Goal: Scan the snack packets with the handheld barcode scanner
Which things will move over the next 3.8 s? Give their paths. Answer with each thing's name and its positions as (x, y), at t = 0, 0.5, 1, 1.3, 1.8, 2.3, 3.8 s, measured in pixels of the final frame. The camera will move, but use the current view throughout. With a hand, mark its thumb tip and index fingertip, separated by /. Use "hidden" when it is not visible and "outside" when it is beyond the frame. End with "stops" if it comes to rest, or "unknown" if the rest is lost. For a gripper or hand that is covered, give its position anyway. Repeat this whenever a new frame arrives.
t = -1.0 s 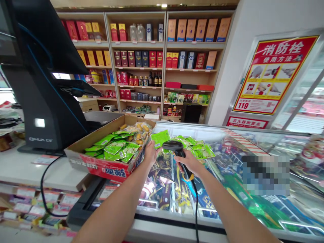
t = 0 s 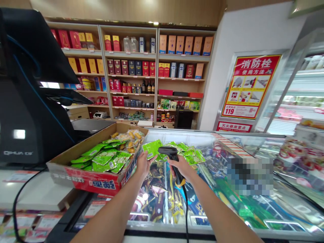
black handheld barcode scanner: (173, 156) (205, 152) (189, 154) (170, 153) (172, 158) stops
green snack packet: (152, 148) (181, 144) (171, 151) hidden hidden hidden hidden
green snack packet: (104, 157) (104, 157) (104, 157) (105, 158) (105, 159) hidden (148, 145)
left hand: (149, 150)/(148, 150) (177, 147)/(174, 145) (166, 147)/(164, 145) (130, 152)/(126, 150) (112, 157)/(110, 156) unknown
right hand: (166, 160)/(169, 162) (197, 153)/(201, 157) (182, 156)/(185, 159) (163, 156)/(167, 158) (166, 162)/(169, 163) (168, 159)/(170, 159) (167, 158)/(169, 162)

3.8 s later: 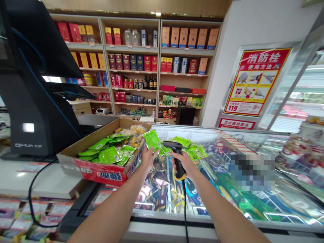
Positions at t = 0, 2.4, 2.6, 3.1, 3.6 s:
green snack packet: (109, 156) (120, 120) (144, 128) (153, 144) (154, 144)
left hand: (155, 146)/(152, 142) (121, 123)/(119, 123) (141, 129)/(142, 128) (156, 148)/(151, 147) (157, 147)/(150, 150)

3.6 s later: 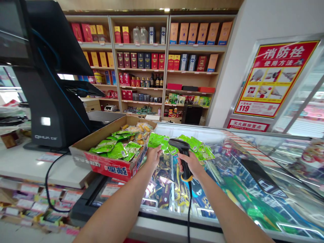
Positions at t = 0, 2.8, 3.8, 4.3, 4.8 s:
black handheld barcode scanner: (183, 151) (187, 151) (187, 151) (204, 143) (204, 142)
green snack packet: (158, 142) hidden (165, 149) (175, 141) (184, 141)
right hand: (177, 153)/(179, 157) (181, 155)/(181, 156) (182, 159)/(184, 159) (197, 144)/(198, 145) (196, 143)/(199, 145)

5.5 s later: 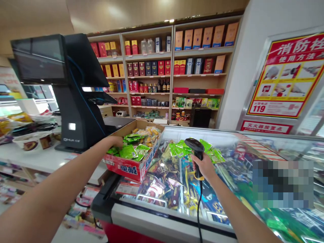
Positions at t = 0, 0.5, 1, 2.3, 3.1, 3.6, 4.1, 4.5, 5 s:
black handheld barcode scanner: (197, 150) (197, 150) (197, 150) (188, 157) (216, 145) (211, 145) (189, 153) (187, 156) (200, 155)
green snack packet: (126, 144) (126, 139) (159, 125) (171, 142) (193, 138) (198, 143) hidden hidden hidden
green snack packet: hidden hidden hidden (127, 152) (127, 152) (127, 152) (127, 152) (128, 151) (169, 139)
left hand: (123, 151)/(122, 147) (124, 139)/(122, 139) (151, 128)/(151, 125) (167, 141)/(167, 141) (188, 141)/(185, 137) (190, 139)/(186, 139) (140, 146)/(137, 144) (134, 148)/(129, 142) (165, 140)/(162, 137)
right hand: (190, 155)/(193, 156) (190, 155)/(194, 157) (190, 155)/(194, 157) (185, 167)/(187, 167) (209, 144)/(211, 148) (204, 145)/(206, 147) (183, 156)/(186, 159) (181, 160)/(184, 162) (196, 158)/(193, 157)

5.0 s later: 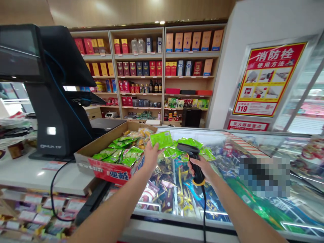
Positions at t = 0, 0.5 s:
green snack packet: (161, 140) (165, 148)
left hand: (157, 141)/(155, 138) (164, 149)/(160, 147)

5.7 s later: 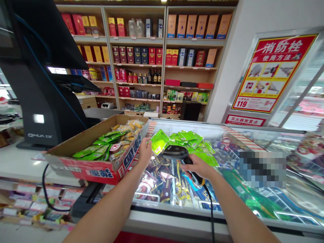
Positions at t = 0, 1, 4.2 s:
black handheld barcode scanner: (181, 155) (229, 151) (186, 145)
right hand: (180, 167)/(182, 165) (224, 154)/(222, 155) (181, 147)/(182, 147)

